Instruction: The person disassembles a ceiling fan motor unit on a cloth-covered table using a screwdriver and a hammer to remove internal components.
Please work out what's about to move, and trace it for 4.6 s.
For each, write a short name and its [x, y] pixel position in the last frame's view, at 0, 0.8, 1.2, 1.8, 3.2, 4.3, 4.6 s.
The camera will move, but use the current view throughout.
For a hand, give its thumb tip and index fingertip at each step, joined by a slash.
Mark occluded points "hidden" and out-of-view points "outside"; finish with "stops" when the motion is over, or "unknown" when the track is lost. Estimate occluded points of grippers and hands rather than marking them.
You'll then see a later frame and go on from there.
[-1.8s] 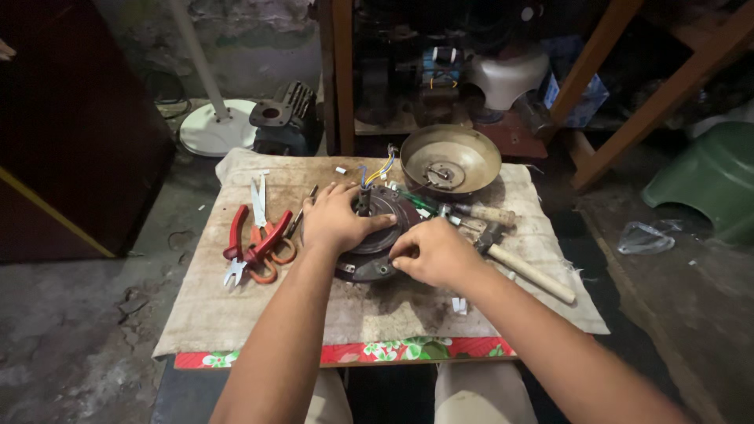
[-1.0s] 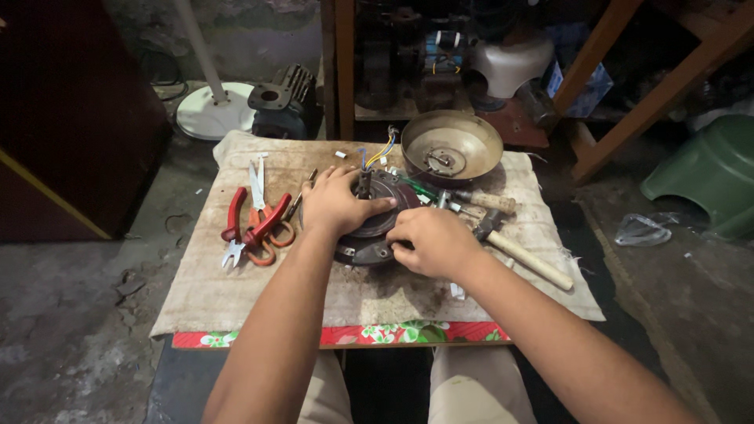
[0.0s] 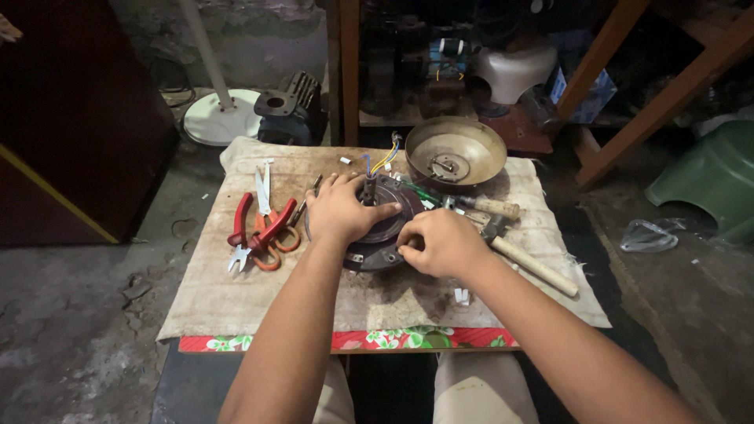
right hand: [403, 253]/[403, 246] [409, 252]/[405, 246] [412, 251]/[410, 245] [408, 248]/[404, 242] [398, 254]/[406, 249] [458, 214]/[462, 195] [465, 193]/[470, 177]

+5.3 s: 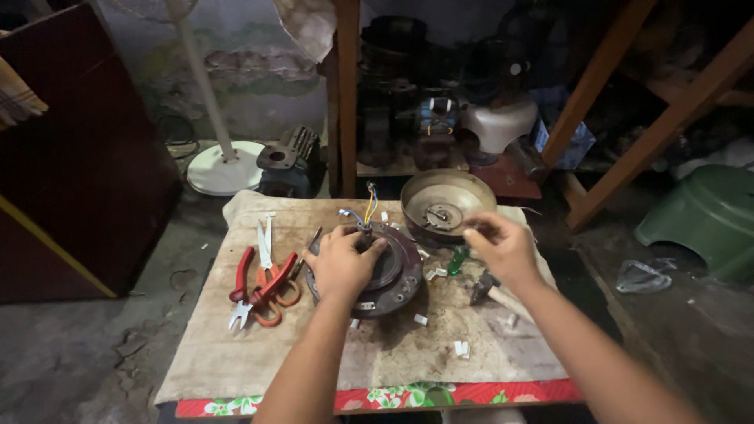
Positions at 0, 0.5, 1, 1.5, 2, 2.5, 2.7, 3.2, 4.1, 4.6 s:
green-handled screwdriver: [456, 256] [439, 275] [455, 268] [453, 261] [458, 266] [462, 269] [470, 260] [465, 272] [472, 292] [473, 288]
left hand: [384, 243]/[369, 241] [386, 243]/[370, 243] [385, 241]/[367, 240] [385, 242]/[370, 240] [393, 248]/[373, 237] [405, 274]/[367, 230] [408, 264]/[362, 229] [409, 266]/[363, 230] [406, 267]/[363, 229] [398, 251]/[364, 228]
right hand: [467, 237]/[465, 225] [457, 283]/[431, 253] [484, 268]/[446, 257] [471, 272]/[448, 256] [467, 281]/[477, 262] [469, 284]/[474, 268] [473, 277]/[477, 257] [463, 288]/[473, 268] [471, 304]/[482, 289] [470, 301]/[490, 296]

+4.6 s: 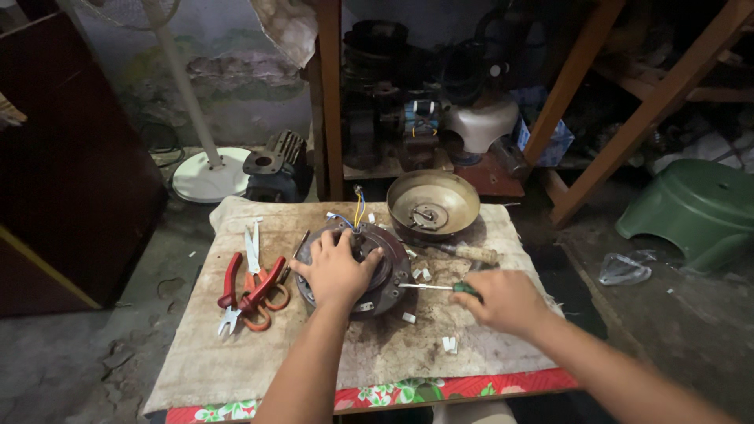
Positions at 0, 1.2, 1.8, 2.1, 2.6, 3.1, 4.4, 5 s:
green-handled screwdriver: [454, 287] [405, 284] [454, 253] [435, 263] [437, 271] [438, 268] [426, 277] [426, 277]
left hand: [380, 254]/[347, 233] [381, 254]/[344, 232] [378, 254]/[342, 233] [381, 255]/[347, 234] [384, 268]/[368, 247] [388, 272]/[387, 272] [386, 267]/[386, 259] [393, 255]/[388, 243]
right hand: [452, 300]/[471, 295] [416, 292]/[401, 279] [453, 266]/[455, 266] [418, 266]/[417, 274] [417, 270]/[412, 270] [415, 277]/[415, 276] [431, 207]/[423, 202] [409, 238]/[404, 236]

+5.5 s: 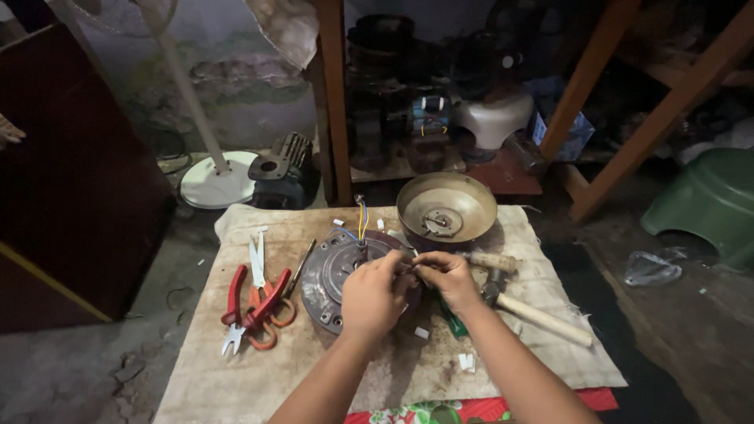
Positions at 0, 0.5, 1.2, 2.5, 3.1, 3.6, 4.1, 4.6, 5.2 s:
small metal screw: [411, 265] [414, 265] [411, 270] [406, 305] [404, 303] [403, 301] hidden hidden hidden
left hand: [410, 279]/[406, 265] [412, 274]/[404, 265] [405, 281]/[400, 270] [378, 301]/[392, 287] [378, 300]/[391, 286] [380, 300]/[393, 286] [380, 302]/[394, 288] [386, 307]/[399, 294] [426, 303]/[422, 299]
right hand: [420, 269]/[417, 262] [423, 266]/[421, 260] [418, 275]/[416, 266] [420, 316]/[416, 309] [415, 318]/[405, 302] [416, 318]/[408, 305] [429, 306]/[424, 270] [431, 296]/[433, 287] [438, 297]/[434, 285]

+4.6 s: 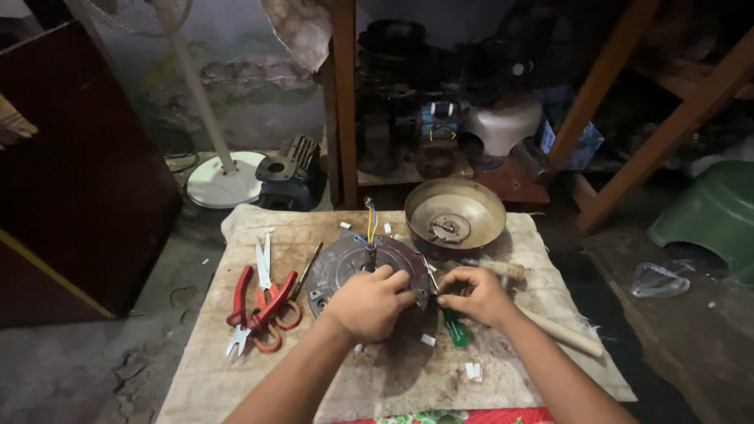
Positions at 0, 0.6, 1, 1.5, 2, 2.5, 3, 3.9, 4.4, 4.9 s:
left hand: [396, 313]/[410, 300] [435, 310]/[431, 305] [435, 308]/[433, 308] [422, 309]/[417, 310] [420, 313]/[429, 310] [415, 306]/[421, 303] [421, 300]/[427, 298] [416, 315]/[418, 306] [407, 314]/[412, 311] [396, 328]/[409, 316]
right hand: [440, 302]/[442, 294] [448, 304]/[444, 291] [445, 304]/[444, 292] [443, 303]/[444, 293] [442, 303]/[443, 292] [442, 304]/[443, 291] [443, 303]/[446, 292] [442, 301]/[445, 293] [443, 303]/[447, 294] [436, 322]/[438, 305]

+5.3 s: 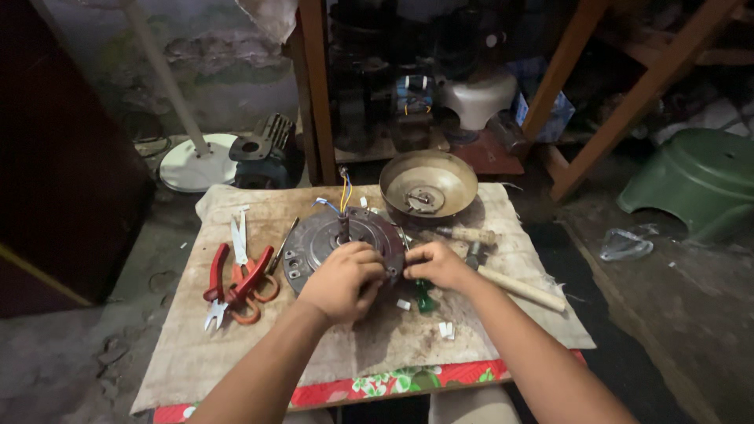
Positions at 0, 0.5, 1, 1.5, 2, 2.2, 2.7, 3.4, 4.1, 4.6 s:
green-handled screwdriver: [419, 281] [419, 281] [419, 281] [422, 279] [433, 222] [420, 232] [416, 236] stops
left hand: [376, 287]/[381, 280] [376, 290]/[383, 280] [384, 282]/[386, 274] [381, 284]/[387, 277] [384, 283]/[393, 233] [378, 280]/[395, 237] [376, 277]/[391, 257] stops
right hand: [406, 275]/[398, 266] [412, 293]/[417, 279] [409, 292]/[412, 280] [416, 293]/[416, 270] [446, 209]/[447, 176] [428, 226]/[426, 188] [418, 229]/[423, 201] [425, 230]/[421, 195] [409, 229]/[427, 200] [399, 231]/[436, 202]

